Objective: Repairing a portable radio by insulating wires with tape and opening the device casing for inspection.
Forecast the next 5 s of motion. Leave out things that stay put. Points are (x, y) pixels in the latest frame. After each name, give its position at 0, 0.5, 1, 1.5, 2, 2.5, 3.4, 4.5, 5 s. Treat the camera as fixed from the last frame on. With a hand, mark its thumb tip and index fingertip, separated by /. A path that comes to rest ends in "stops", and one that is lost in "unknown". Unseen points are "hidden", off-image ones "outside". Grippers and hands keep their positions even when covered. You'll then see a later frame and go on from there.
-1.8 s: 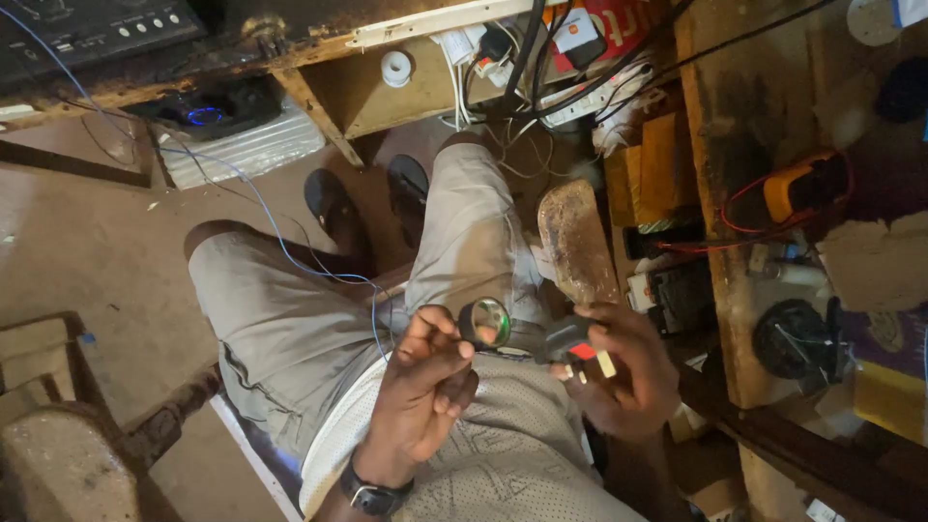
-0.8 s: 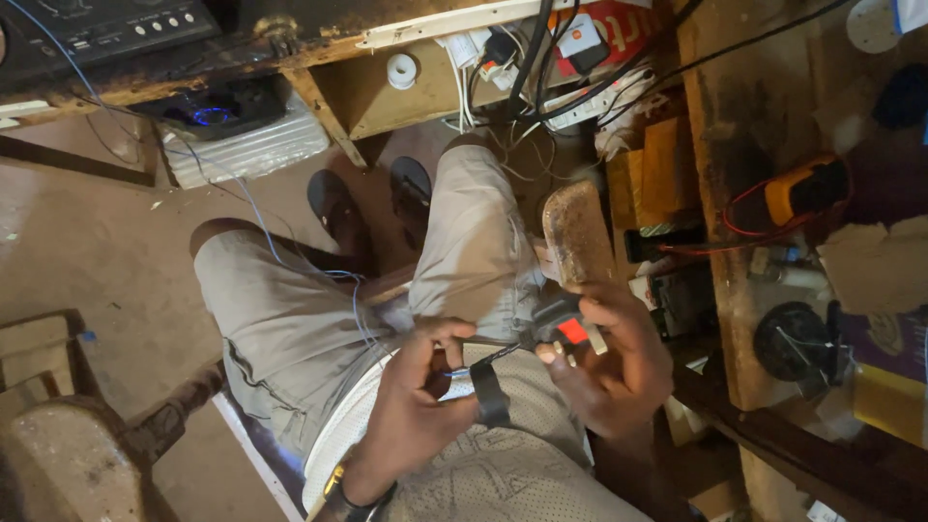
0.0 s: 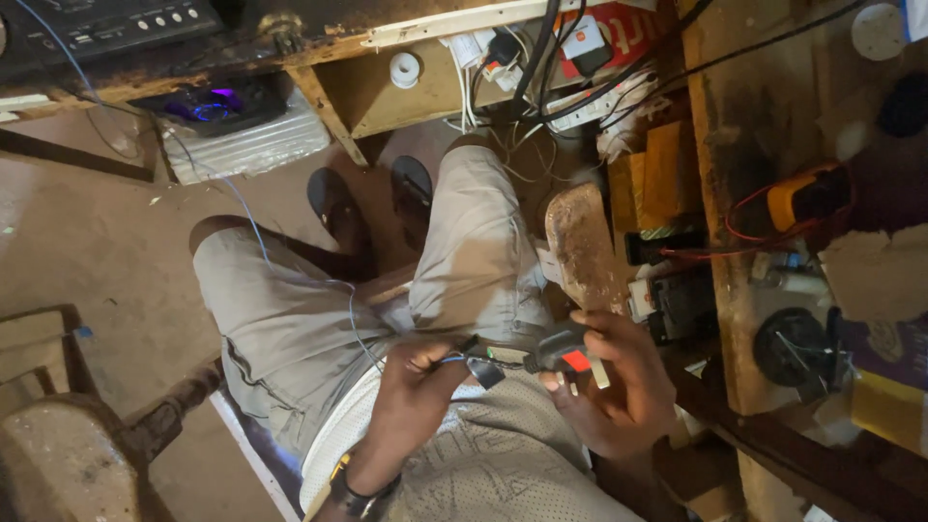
roll of black electrical tape: (483, 364) (476, 328) (476, 344) (484, 381) (472, 400) (472, 401) (474, 388) (455, 427) (443, 456)
black three-pin plug with blue wire: (566, 351) (580, 342) (587, 335) (582, 328) (565, 331) (557, 324) (556, 332) (553, 347) (546, 353)
left hand: (473, 362)/(439, 385) (464, 375)/(491, 330) (465, 389)/(484, 365) (462, 371)/(494, 401) (446, 392)/(438, 417) (474, 394)/(447, 414) (457, 383)/(463, 358) (468, 420)/(449, 373) (437, 487)/(482, 376)
right hand: (546, 376)/(588, 338) (558, 368)/(604, 332) (563, 356)/(612, 324) (564, 348)/(608, 317) (553, 352)/(587, 316) (544, 345)/(577, 308) (540, 348)/(576, 311) (540, 372)/(576, 332) (543, 384)/(567, 338)

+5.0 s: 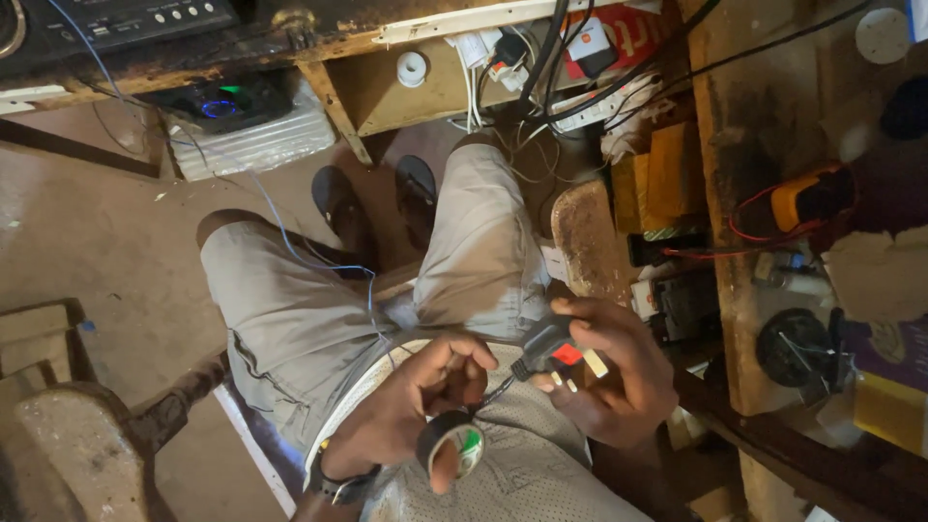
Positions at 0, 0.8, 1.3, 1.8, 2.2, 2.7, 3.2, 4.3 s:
roll of black electrical tape: (451, 445) (461, 352) (450, 353) (464, 349) (461, 327) (434, 359) (479, 389) (450, 344)
black three-pin plug with blue wire: (554, 345) (547, 371) (546, 365) (556, 365) (550, 370) (560, 348) (564, 333) (542, 350)
left hand: (446, 474)/(490, 368) (431, 365)/(441, 353) (442, 344)/(409, 384) (441, 378)/(476, 358) (445, 356)/(461, 341) (417, 399)/(429, 385) (446, 413)/(453, 412) (431, 354)/(442, 314)
right hand: (550, 376)/(575, 330) (549, 407)/(573, 364) (534, 397)/(572, 357) (549, 390)/(583, 356) (552, 398)/(571, 364) (556, 372)/(585, 340) (548, 361)/(593, 326) (525, 377)/(568, 346)

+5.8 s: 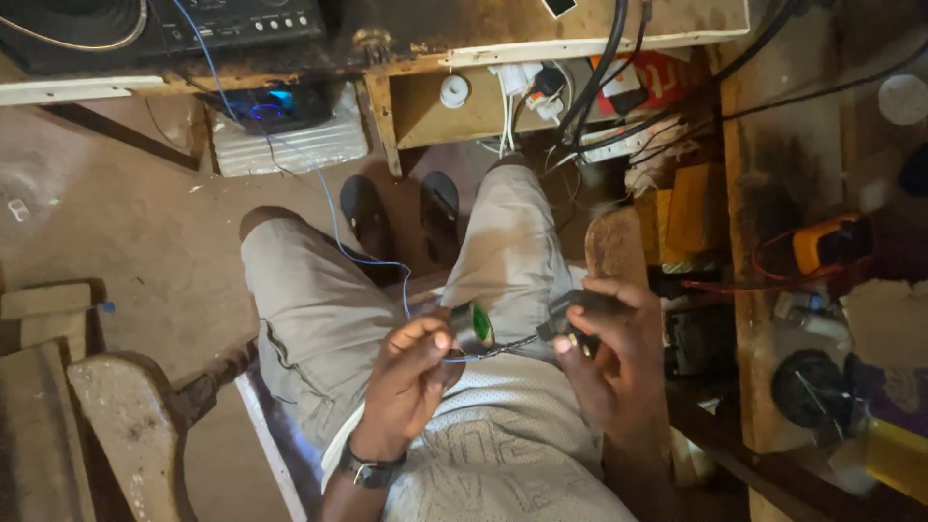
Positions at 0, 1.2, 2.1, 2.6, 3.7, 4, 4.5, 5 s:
roll of black electrical tape: (471, 326) (468, 310) (468, 305) (463, 299) (470, 364) (467, 369) (456, 362) (468, 349)
black three-pin plug with blue wire: (577, 319) (521, 331) hidden hidden hidden hidden hidden hidden
left hand: (446, 338)/(448, 346) (458, 335)/(460, 324) (454, 310)/(469, 297) (463, 329)/(464, 299) (457, 360)/(457, 375) (473, 362)/(457, 327) (443, 348)/(439, 340) (452, 357)/(466, 333)
right hand: (559, 345)/(571, 316) (504, 341)/(497, 320) (497, 339)/(495, 332) (497, 338)/(491, 336) (508, 334)/(504, 338) (499, 337)/(499, 337) stops

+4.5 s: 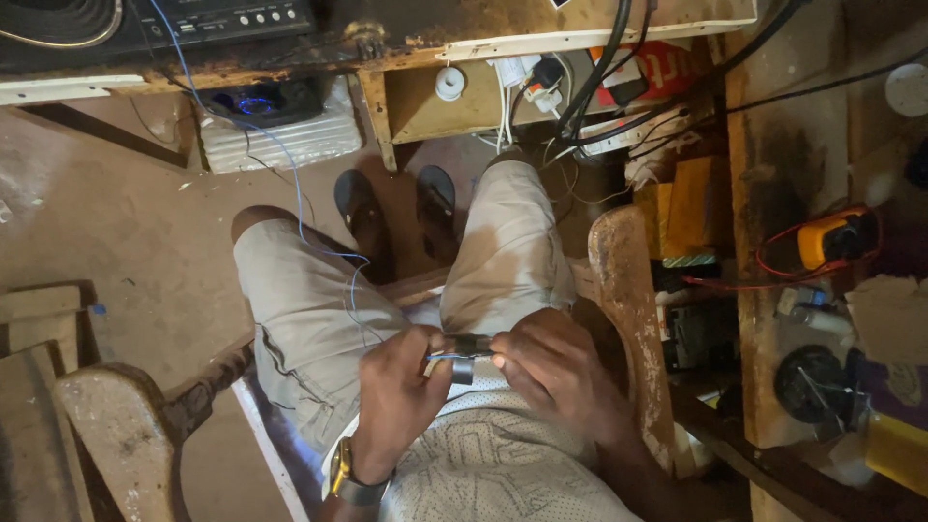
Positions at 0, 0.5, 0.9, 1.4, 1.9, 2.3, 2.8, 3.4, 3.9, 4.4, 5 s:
roll of black electrical tape: (457, 370) (468, 354) (449, 321) (469, 360) (463, 383) (447, 342) (455, 329) (462, 336) (467, 317) (469, 346) (473, 322)
left hand: (443, 355)/(439, 348) (453, 363)/(466, 337) (445, 354)/(462, 332) (438, 373)/(465, 376) (471, 374)/(425, 369) (441, 344)/(425, 341) (446, 359)/(470, 320) (456, 363)/(483, 349) (455, 358)/(461, 321) (445, 361)/(442, 340) (449, 346)/(440, 352)
right hand: (500, 357)/(496, 349) (502, 353)/(502, 348) (492, 348)/(491, 345) (499, 343)/(487, 327) (501, 356)/(501, 357) (491, 365)/(487, 353) (496, 359)/(493, 358) (499, 357)/(487, 353) (504, 359)/(499, 349) (511, 351)/(504, 336) (489, 355)/(492, 350)

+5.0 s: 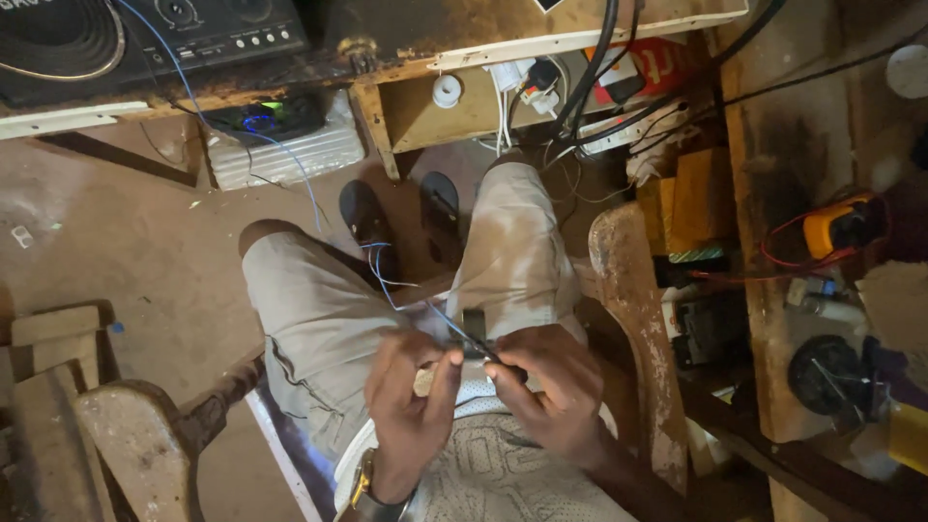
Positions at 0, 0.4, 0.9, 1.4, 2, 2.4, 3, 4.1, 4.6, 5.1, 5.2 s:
roll of black electrical tape: (474, 328) (465, 318) (528, 376) (529, 359) (494, 330) (524, 328) (521, 328) (524, 339) stops
black three-pin plug with blue wire: hidden hidden hidden (537, 299) (480, 270) (523, 273) (523, 282) stops
left hand: (451, 352)/(443, 359) (462, 352)/(448, 343) (522, 397)/(523, 354) (514, 356)/(509, 353) (461, 310)/(469, 323) (492, 305)/(501, 314) (496, 310)/(500, 317) (506, 317)/(513, 323) stops
right hand: (491, 359)/(494, 355) (490, 364)/(480, 353) (534, 356)/(529, 343) (534, 335)/(528, 331) (495, 345)/(492, 317) (531, 344)/(532, 327) (647, 282)/(645, 274) (738, 204)/(767, 184) (733, 205)/(754, 198) (738, 199)/(760, 200) (736, 202)/(755, 206)

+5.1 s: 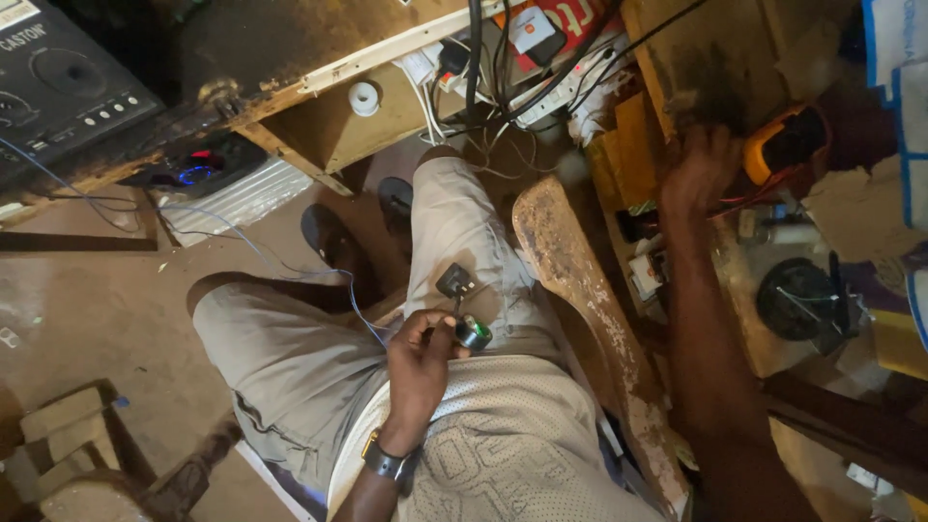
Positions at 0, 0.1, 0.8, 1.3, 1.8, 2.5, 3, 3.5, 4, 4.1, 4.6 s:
roll of black electrical tape: (473, 335) (473, 333) (484, 328) (479, 309) (481, 303) (472, 324) (478, 314) (477, 322) stops
black three-pin plug with blue wire: (455, 281) (456, 281) (454, 280) (450, 279) (439, 268) (445, 274) stops
razor blade: hidden hidden (555, 266) (475, 312) (472, 307) (466, 309) (474, 324) (472, 314) stops
right hand: (673, 136)/(694, 131) (673, 139)/(692, 139) (577, 274)/(563, 269) (483, 328)/(487, 306) (479, 319)/(484, 308) (475, 321)/(478, 303) (481, 338)/(490, 315) (478, 321)/(482, 306) stops

